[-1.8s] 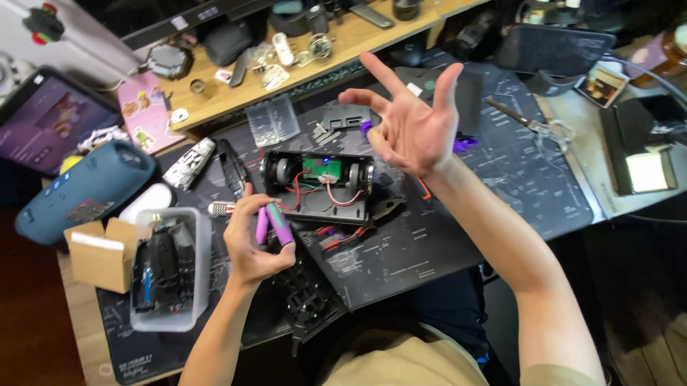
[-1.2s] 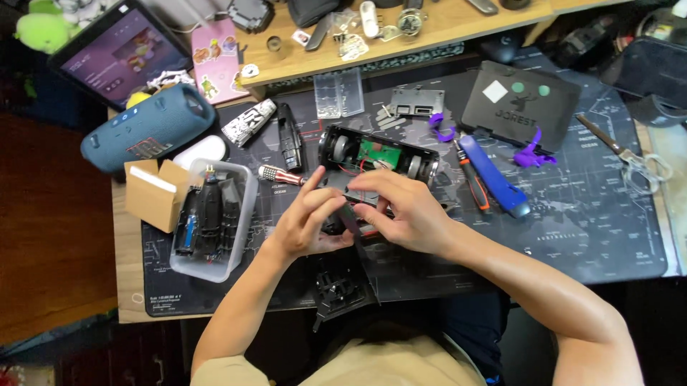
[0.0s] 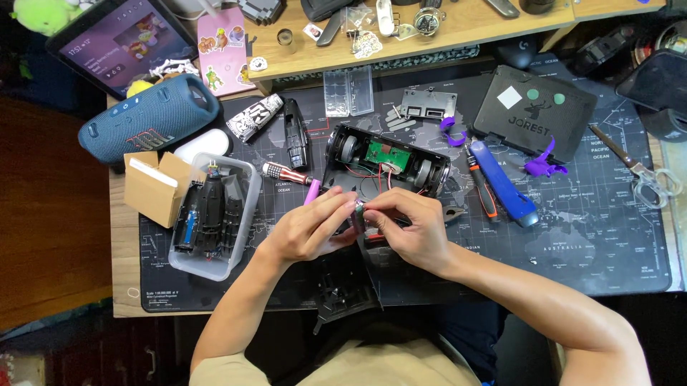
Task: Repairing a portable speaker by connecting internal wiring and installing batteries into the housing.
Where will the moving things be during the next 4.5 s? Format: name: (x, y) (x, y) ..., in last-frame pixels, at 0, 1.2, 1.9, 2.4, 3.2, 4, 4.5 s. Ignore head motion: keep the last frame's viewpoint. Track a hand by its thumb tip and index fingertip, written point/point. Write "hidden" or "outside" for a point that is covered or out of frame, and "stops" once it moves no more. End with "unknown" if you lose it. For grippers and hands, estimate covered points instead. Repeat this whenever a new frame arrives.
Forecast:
left hand: (357, 220)/(357, 203) (354, 225)/(350, 199) (354, 236)/(337, 185) (360, 237)/(342, 180) (359, 245)/(344, 178) stops
right hand: (366, 208)/(364, 210) (363, 210)/(363, 199) (359, 256)/(355, 189) (359, 247)/(353, 191) (359, 251)/(357, 194) stops

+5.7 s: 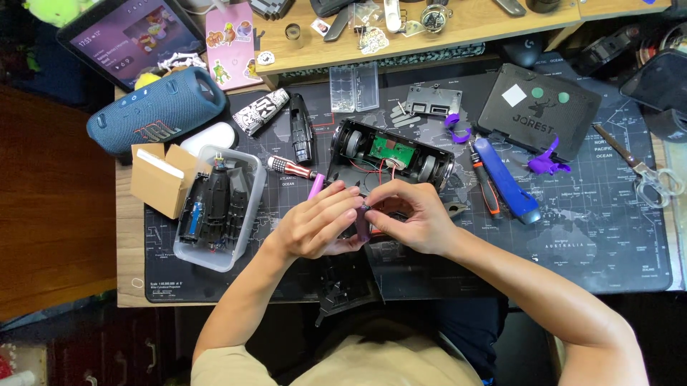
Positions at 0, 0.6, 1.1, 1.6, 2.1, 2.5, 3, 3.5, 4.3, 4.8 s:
purple battery with green strip: (362, 222) (356, 223) (342, 205) (344, 203) (343, 202) (347, 202) (351, 203) (352, 199) (342, 190) (333, 194)
left hand: (366, 232)/(359, 214) (362, 230)/(356, 199) (356, 217)/(333, 172) (357, 219)/(333, 171) (357, 220)/(333, 170) (358, 223)/(336, 169) (362, 230)/(337, 166) (363, 224)/(336, 163) (352, 210)/(328, 160) (347, 221)/(325, 167)
right hand: (367, 216)/(365, 203) (401, 179)/(395, 167) (469, 110)/(456, 107) (461, 114)/(448, 112) (430, 144)/(423, 141) (367, 220)/(358, 215) (365, 222)/(364, 220) (366, 217)/(366, 216) (422, 144)/(414, 133) (419, 142)/(411, 129)

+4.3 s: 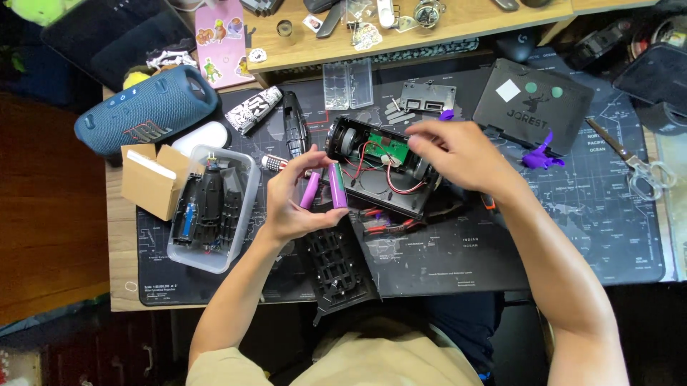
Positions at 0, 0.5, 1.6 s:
purple battery with green strip: (337, 187) (328, 191) (347, 227)
left hand: (347, 207)/(323, 156) (342, 217)/(319, 163) (355, 236)/(337, 211)
right hand: (417, 139)/(409, 127) (414, 137)/(406, 123) (421, 188)/(414, 168)

